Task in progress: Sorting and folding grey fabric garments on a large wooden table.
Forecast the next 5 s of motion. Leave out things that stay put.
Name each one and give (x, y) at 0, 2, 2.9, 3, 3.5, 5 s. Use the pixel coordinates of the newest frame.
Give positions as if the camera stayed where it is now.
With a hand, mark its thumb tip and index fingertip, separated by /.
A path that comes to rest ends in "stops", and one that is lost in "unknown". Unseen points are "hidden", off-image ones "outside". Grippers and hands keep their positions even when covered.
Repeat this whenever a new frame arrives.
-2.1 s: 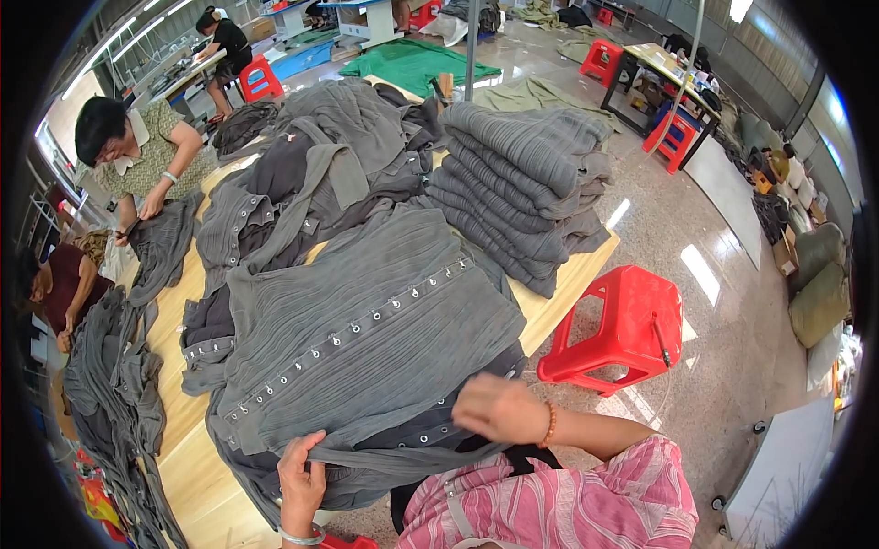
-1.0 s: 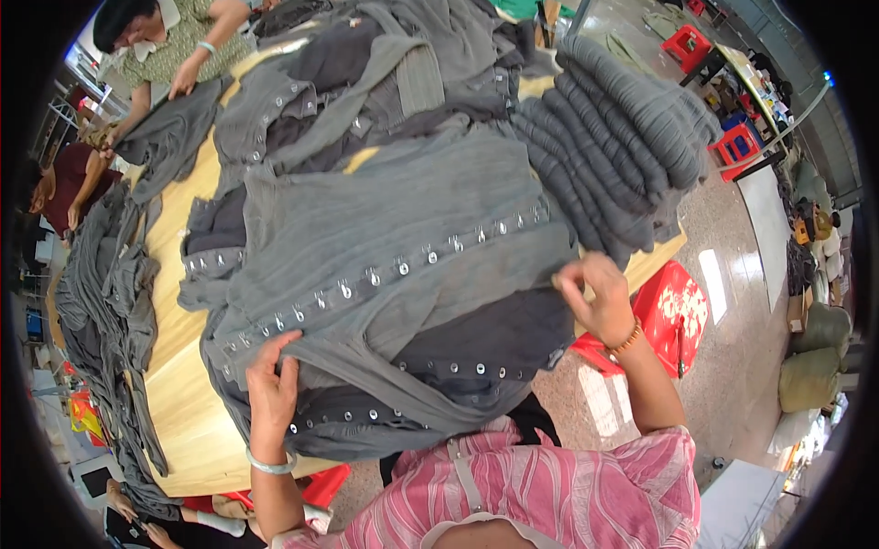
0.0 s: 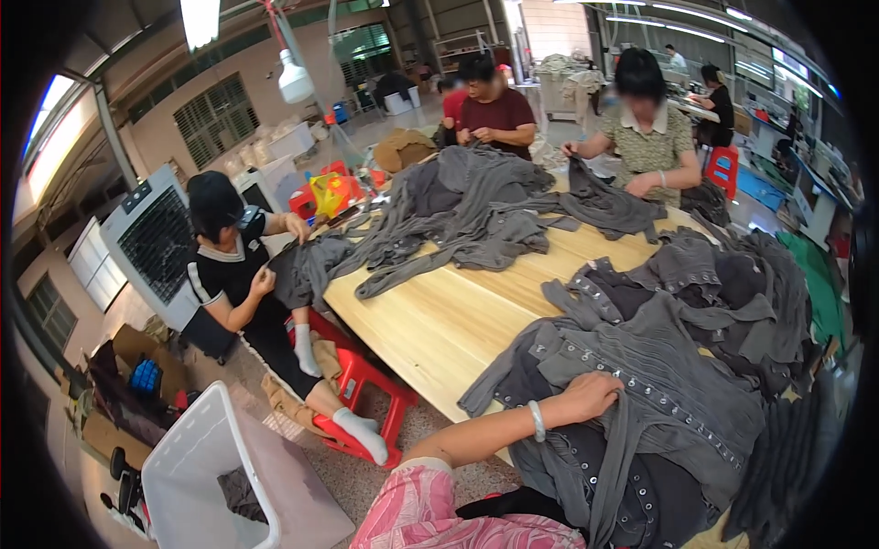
grey ribbed hook-front top: (648, 388) (682, 393) (675, 396) (688, 383) (691, 403) (670, 399)
left hand: (613, 396)/(618, 388) (684, 439)/(693, 418) (637, 316)/(633, 308) (637, 318)/(637, 311) (631, 386)/(643, 372) (610, 368)/(617, 339)
right hand: outside/(615, 548) (719, 466)/(727, 465) (781, 331)/(785, 322) (809, 325)/(811, 313) unknown

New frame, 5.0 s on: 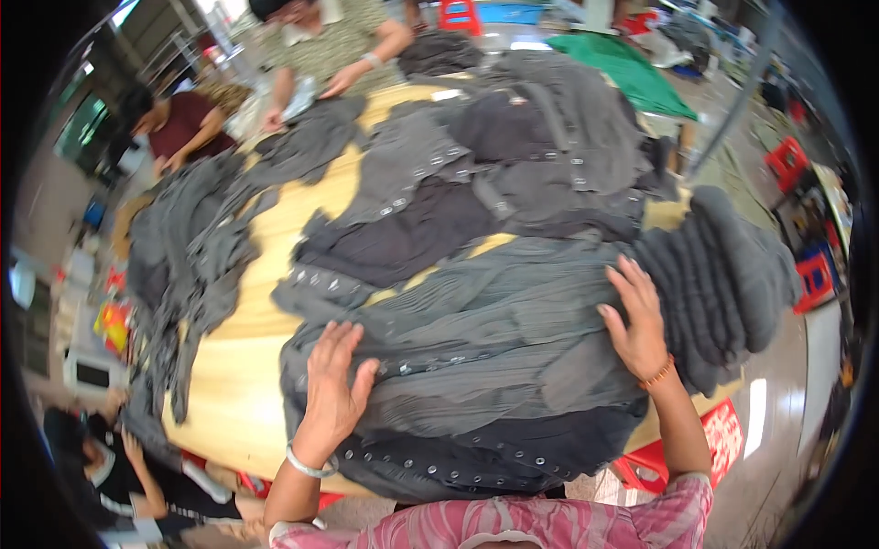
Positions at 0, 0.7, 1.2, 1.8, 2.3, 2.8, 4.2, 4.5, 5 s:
grey ribbed hook-front top: (474, 350) (445, 350) (446, 357) (538, 331) (548, 336) (567, 332) (572, 325) (588, 307) (751, 240)
left hand: (373, 367)/(357, 330) (342, 390)/(329, 371) (315, 396)/(316, 378) (358, 342)/(360, 313) (550, 374)/(538, 310) (481, 339)/(473, 314) (571, 324)/(562, 289) (590, 298)/(587, 246) (759, 213)/(750, 197)
right hand: (607, 309)/(613, 271) (407, 428)/(383, 396) (342, 431)/(310, 370) (443, 274)/(436, 251) (646, 312)/(641, 296) (631, 317)/(651, 291) (516, 392)/(514, 363) (577, 324)/(584, 280) (733, 270)/(766, 220)

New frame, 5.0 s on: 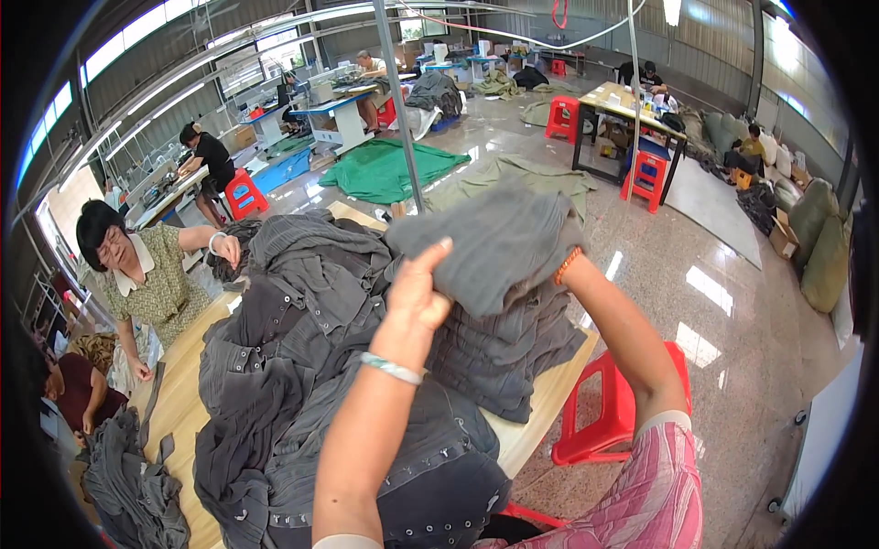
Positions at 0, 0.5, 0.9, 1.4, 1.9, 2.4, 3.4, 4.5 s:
grey ribbed hook-front top: (492, 247) (503, 266) (496, 286) (475, 283) (465, 287) (476, 296) (489, 297) (476, 289)
left hand: (448, 238)/(447, 227) (474, 269)/(450, 261) (507, 285)/(458, 266) (508, 287)/(449, 276) (502, 290)/(455, 285) (501, 301)/(452, 291) (509, 311)/(491, 279) (484, 429)/(469, 398)
right hand: (508, 276)/(515, 210) (607, 214)/(610, 208) (448, 256)/(441, 248) (416, 256)/(420, 257) (411, 260)/(413, 259) (411, 273)/(415, 269) (488, 252)/(486, 247) (490, 239)/(493, 232)

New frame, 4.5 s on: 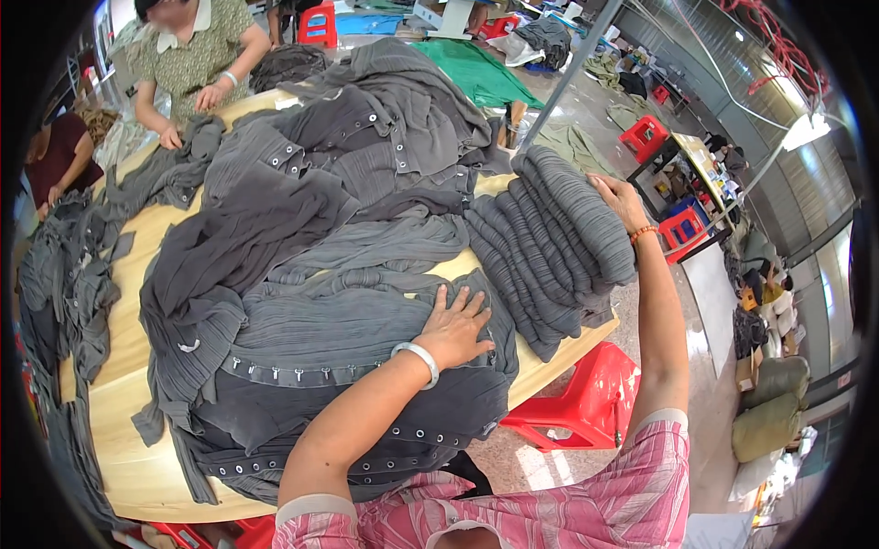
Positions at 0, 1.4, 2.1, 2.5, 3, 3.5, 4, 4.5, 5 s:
dark purplish-grey top: (227, 254) (227, 254) (227, 254) (227, 254) (227, 254) (227, 254) (227, 254) (227, 254) (214, 274)
left hand: (491, 347)/(486, 310) (509, 344)/(505, 305) (503, 339)/(504, 301) (503, 328)/(520, 270) (505, 308)/(513, 280) (510, 298)/(511, 281) (532, 297)/(556, 245) (275, 313)/(264, 279) (106, 286)/(109, 291)
right hand: (590, 182)/(588, 178) (594, 183)/(591, 181) (590, 184)/(586, 182) (588, 184)/(582, 181) (585, 186)/(580, 181) (585, 184)/(579, 179) (578, 184)/(573, 179) (657, 170)/(649, 154) (376, 293)/(370, 278)

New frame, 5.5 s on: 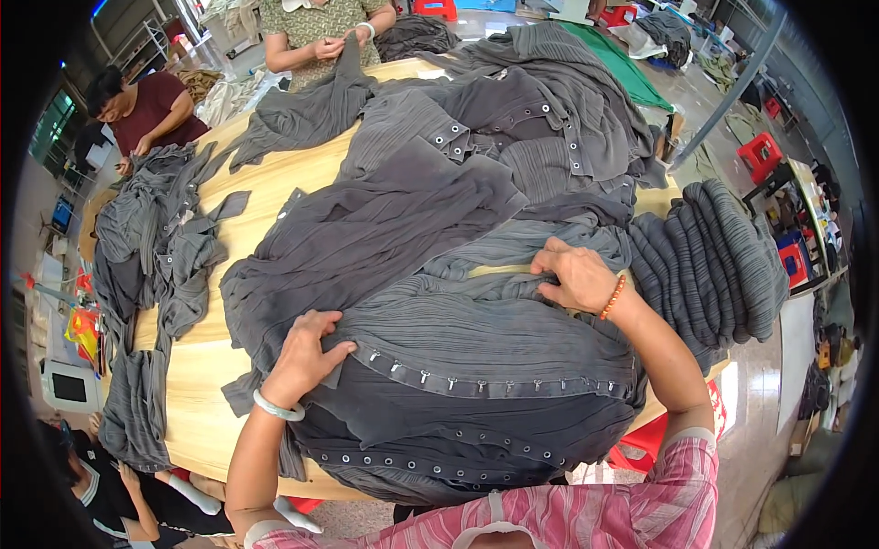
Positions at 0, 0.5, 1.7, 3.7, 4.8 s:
grey ribbed hook-front top: (481, 357) (471, 356) (458, 355) (479, 326) (488, 370)
dark purplish-grey top: (364, 240) (351, 237) (327, 231) stops
left hand: (352, 350)/(338, 316) (298, 324)/(294, 305) (340, 363)/(319, 329) (303, 372)/(298, 348) (315, 343)/(317, 333)
right hand: (544, 291)/(539, 267) (523, 279)/(535, 267) (523, 305)/(515, 265) (619, 349)/(620, 324) (645, 333)/(632, 330)

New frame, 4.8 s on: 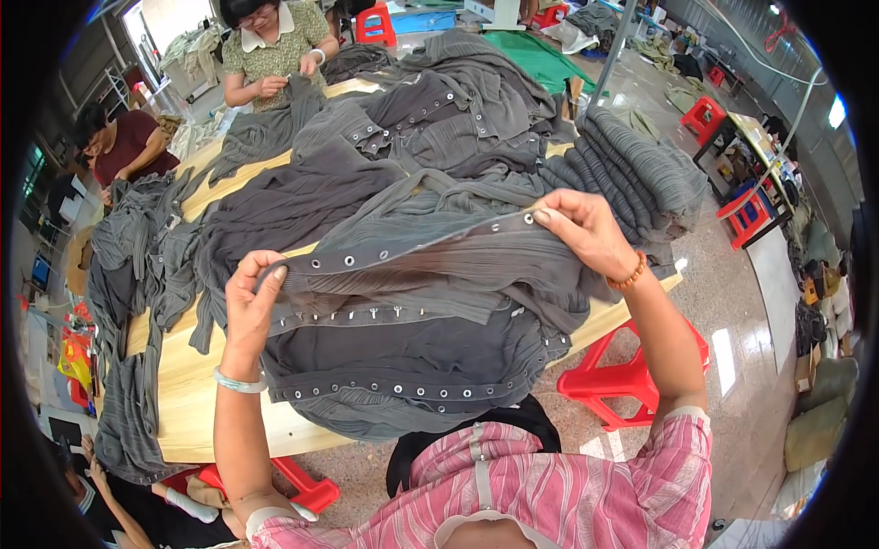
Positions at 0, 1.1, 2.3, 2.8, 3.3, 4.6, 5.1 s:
grey ribbed hook-front top: (419, 274) (421, 273) (449, 287) (437, 303) (424, 285) (408, 294) (398, 298)
left hand: (281, 269)/(283, 263) (270, 260)/(273, 260) (360, 319)/(387, 286) (395, 426)/(417, 398) (343, 319)/(336, 283) (350, 377)/(352, 366) (333, 373)/(326, 370)
right hand: (540, 215)/(533, 221) (470, 345)/(478, 318) (672, 257)/(685, 231) (575, 473)/(555, 439) (515, 273)/(497, 236) (522, 321)/(535, 313) (469, 331)/(427, 310)

